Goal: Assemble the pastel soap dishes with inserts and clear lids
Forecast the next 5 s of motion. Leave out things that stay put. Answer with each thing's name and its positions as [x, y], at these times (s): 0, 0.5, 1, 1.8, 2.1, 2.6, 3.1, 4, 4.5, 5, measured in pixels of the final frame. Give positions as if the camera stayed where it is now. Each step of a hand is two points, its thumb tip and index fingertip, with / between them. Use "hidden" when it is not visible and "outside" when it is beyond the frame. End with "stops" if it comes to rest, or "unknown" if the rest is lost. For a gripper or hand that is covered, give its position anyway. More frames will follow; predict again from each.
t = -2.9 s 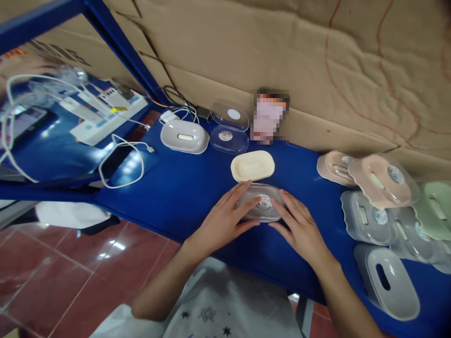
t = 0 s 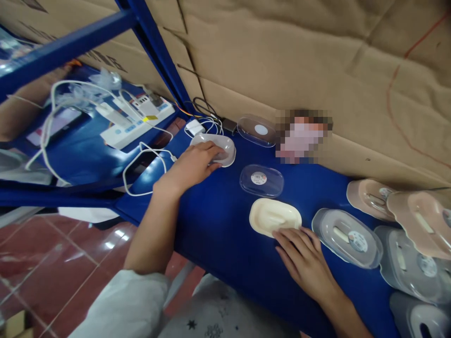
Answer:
gray oval soap dish: [214, 150] [243, 156] [274, 218] [272, 221] [274, 219] [276, 217] [279, 215] [298, 194] [332, 189] [332, 189]
clear oval lid with sticker: [261, 180] [261, 180] [261, 180] [265, 180] [276, 207] [277, 214] [280, 212] [299, 192] [335, 188] [335, 188]
gray oval soap dish: [421, 321] [421, 321] [421, 321] [421, 321] [421, 321] [421, 321] [421, 321] [421, 321] outside [298, 266]
cream oval insert: hidden hidden [218, 167] [218, 167] [218, 167] [218, 167] [218, 167] [218, 167] [218, 167] [234, 199]
left hand: [219, 164]/[225, 154] [252, 177]/[252, 165] [278, 246]/[285, 226] [256, 193]/[265, 176] [268, 216]/[274, 204] [265, 231]/[276, 228] [270, 230]/[281, 221] [295, 212]/[306, 194] [281, 198]/[301, 183] [223, 216]/[227, 211]
right hand: [281, 247]/[271, 232] [284, 248]/[277, 232] [283, 243]/[288, 221] [283, 244]/[280, 226] [288, 240]/[300, 224] [294, 237]/[286, 221] [294, 240]/[285, 226] [346, 266]/[362, 247] outside [311, 304]/[302, 294]

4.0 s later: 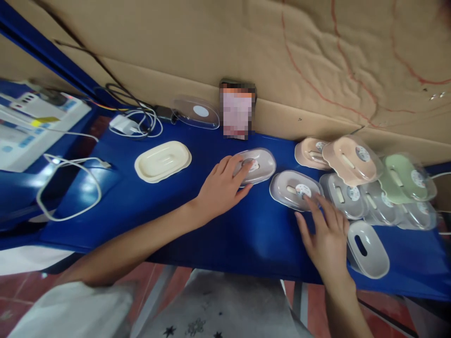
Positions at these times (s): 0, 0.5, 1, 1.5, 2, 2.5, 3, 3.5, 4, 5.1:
gray oval soap dish: [253, 167] [281, 155] stops
clear oval lid with sticker: [254, 165] [282, 153] stops
gray oval soap dish: [366, 249] [364, 247] [263, 230] [227, 218] [229, 221] [231, 224] [235, 239] [224, 243] [226, 249] [230, 244]
clear oval lid with sticker: [197, 112] [197, 112] [197, 112] [197, 112] [197, 112] [197, 133] [231, 225] [224, 229] [230, 226] [233, 226]
cream oval insert: [163, 161] [163, 161] [191, 190] hidden hidden hidden hidden hidden hidden hidden
left hand: [248, 183]/[254, 164] [229, 174]/[241, 154] [179, 209]/[183, 203] [219, 233]/[222, 213] [183, 139]/[182, 106] [181, 141]/[188, 136] [220, 234]/[229, 231] [225, 251]/[225, 234] [229, 248]/[230, 231] [229, 246]/[229, 216]
right hand: [297, 215]/[304, 195] [355, 264]/[383, 254] [276, 256]/[267, 250] [245, 238]/[234, 233] [245, 243]/[234, 232] [248, 244]/[241, 226] [246, 247]/[244, 229] [245, 251]/[238, 239] [245, 251]/[243, 236] [251, 257]/[249, 239]

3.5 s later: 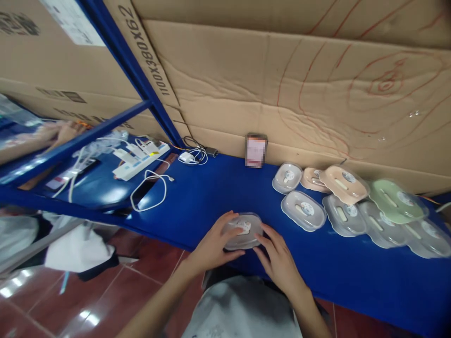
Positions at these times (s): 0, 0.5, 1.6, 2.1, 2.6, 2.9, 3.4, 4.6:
gray oval soap dish: [303, 211] [303, 211] [303, 211] [303, 211] [303, 211] [303, 211] [297, 209] [278, 213]
clear oval lid with sticker: [304, 209] [304, 209] [304, 209] [304, 209] [304, 209] [304, 209] [298, 202] [275, 180]
gray oval soap dish: [242, 233] [245, 235] [248, 232] [255, 231] [259, 228] [255, 208] [244, 188] [233, 180]
clear oval lid with sticker: [242, 229] [247, 226] [249, 226] [254, 227] [259, 225] [256, 208] [244, 187] [221, 158]
left hand: [241, 250]/[243, 231] [245, 246]/[247, 228] [245, 246]/[246, 217] [251, 248]/[254, 220] [250, 242]/[260, 223] [249, 224]/[257, 209] [243, 196]/[242, 184] [238, 191]/[242, 187]
right hand: [258, 248]/[253, 235] [258, 248]/[256, 233] [263, 256]/[261, 237] [267, 253]/[267, 237] [269, 251]/[264, 238] [265, 236]/[260, 215] [295, 219]/[296, 201] [274, 228]/[269, 216]

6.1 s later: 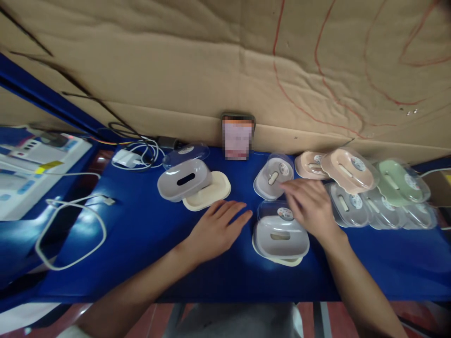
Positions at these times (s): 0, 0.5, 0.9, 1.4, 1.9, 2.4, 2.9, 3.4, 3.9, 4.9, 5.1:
gray oval soap dish: [280, 238] [280, 238] [280, 238] [281, 251] [230, 231] [213, 228] stops
clear oval lid with sticker: [280, 212] [280, 212] [280, 212] [261, 223] [208, 218] [191, 211] [188, 214] stops
cream oval insert: [288, 260] [288, 260] [288, 260] [288, 260] [288, 260] [274, 240] stops
gray oval soap dish: [273, 179] [277, 182] [273, 194] [270, 183] [276, 195] [281, 198] stops
clear oval lid with sticker: [278, 171] [283, 170] [288, 167] stops
large peach soap dish: [350, 171] [350, 171] [350, 171] [350, 171] [350, 171] [350, 171] [336, 170] [196, 212] [212, 227] [272, 162] [272, 162]
large clear lid with sticker: [354, 167] [354, 167] [354, 167] [354, 167] [354, 167] [354, 167] [343, 166] [247, 183] [241, 188] stops
large cream insert: hidden hidden hidden hidden hidden hidden hidden hidden [203, 262] [205, 180] [205, 180]
gray scalloped soap dish: [348, 206] [348, 206] [348, 206] [348, 206] [348, 206] [348, 206] [348, 206] [348, 206] [348, 206] [339, 221] [335, 229]
clear lid with sticker: [352, 204] [352, 204] [352, 204] [352, 204] [352, 204] [352, 204] [352, 204] [352, 204] [352, 204] [342, 219] [338, 226]
left hand: [241, 221]/[250, 213] [225, 202]/[227, 191] [262, 281]/[270, 257] [260, 267]/[265, 258] [208, 253]/[216, 247] [202, 248]/[209, 241] [265, 256]/[263, 226] [204, 230]/[171, 186] [212, 262]/[179, 204] [233, 233]/[228, 209] [304, 297]/[315, 268]
right hand: [285, 193]/[276, 185] [268, 189]/[271, 179] [264, 209]/[269, 192] [261, 193]/[263, 180] [268, 214]/[268, 192] [305, 249]/[291, 240] [336, 185]/[352, 161] [255, 205]/[248, 177] [239, 254]/[221, 238] [334, 223]/[347, 205] [328, 235]/[349, 214]

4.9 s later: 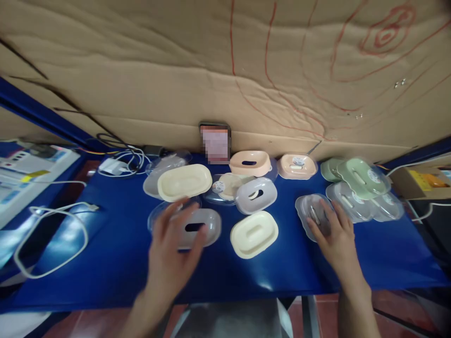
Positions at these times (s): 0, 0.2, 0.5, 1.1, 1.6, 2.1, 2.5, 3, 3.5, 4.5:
gray scalloped soap dish: [315, 217] [311, 224] [303, 237] [279, 245] [262, 242] [235, 217] [224, 188] [234, 186] stops
clear lid with sticker: [317, 214] [314, 221] [312, 233] [294, 238] [279, 236] [239, 215] [224, 182] [255, 161] stops
cream scalloped insert: hidden hidden hidden hidden [235, 245] [203, 232] [173, 190] [179, 186] [177, 189] [177, 189]
small peach soap dish: [297, 167] [297, 167] [297, 167] [297, 167] [297, 167] [297, 167] [297, 167] [295, 167] [305, 200] [215, 237]
small clear lid with sticker: [298, 163] [298, 163] [298, 163] [298, 163] [298, 163] [298, 163] [298, 163] [298, 164] [313, 200] [290, 187]
left hand: [207, 229]/[202, 206] [274, 286]/[283, 256] [301, 293]/[286, 243] [291, 292]/[283, 242] [252, 290]/[245, 228] [202, 236]/[209, 208] [174, 193]/[137, 167] [186, 193]/[178, 178] [283, 294]/[280, 250] [228, 275]/[217, 208]
right hand: [309, 218]/[320, 201] [303, 229]/[322, 209] [306, 240]/[318, 220] [284, 254]/[296, 224] [261, 248]/[275, 217] [228, 241]/[238, 207] [224, 205]/[218, 182] [286, 171]/[288, 152] [306, 215]/[316, 196] [231, 275]/[208, 247]

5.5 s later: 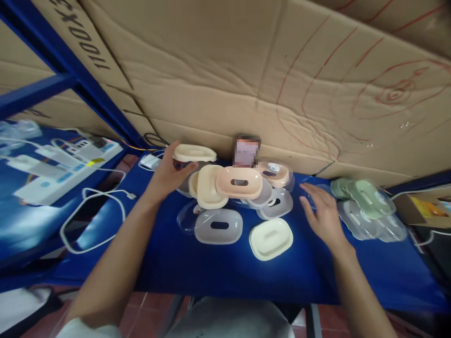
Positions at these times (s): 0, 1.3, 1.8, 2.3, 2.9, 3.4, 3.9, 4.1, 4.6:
gray scalloped soap dish: [359, 221] [316, 234] [311, 249] [280, 243] [270, 233] stops
clear lid with sticker: [363, 218] [328, 227] [311, 190] stops
cream scalloped insert: hidden hidden hidden [310, 245] [303, 230] stops
green scalloped soap dish: [370, 199] [370, 199] [370, 199] [370, 199] [344, 214] [349, 216] [345, 222] [345, 218] [299, 223]
clear lid with sticker: [375, 197] [375, 197] [375, 197] [375, 197] [346, 211] [310, 190] stops
right hand: [299, 201]/[297, 186] [317, 231]/[324, 212] [331, 233]/[327, 217] [302, 267]/[300, 253] [341, 216]/[345, 208] [315, 198]/[314, 188] [343, 231]/[344, 224] [351, 230]/[348, 226] [323, 229]/[319, 213]

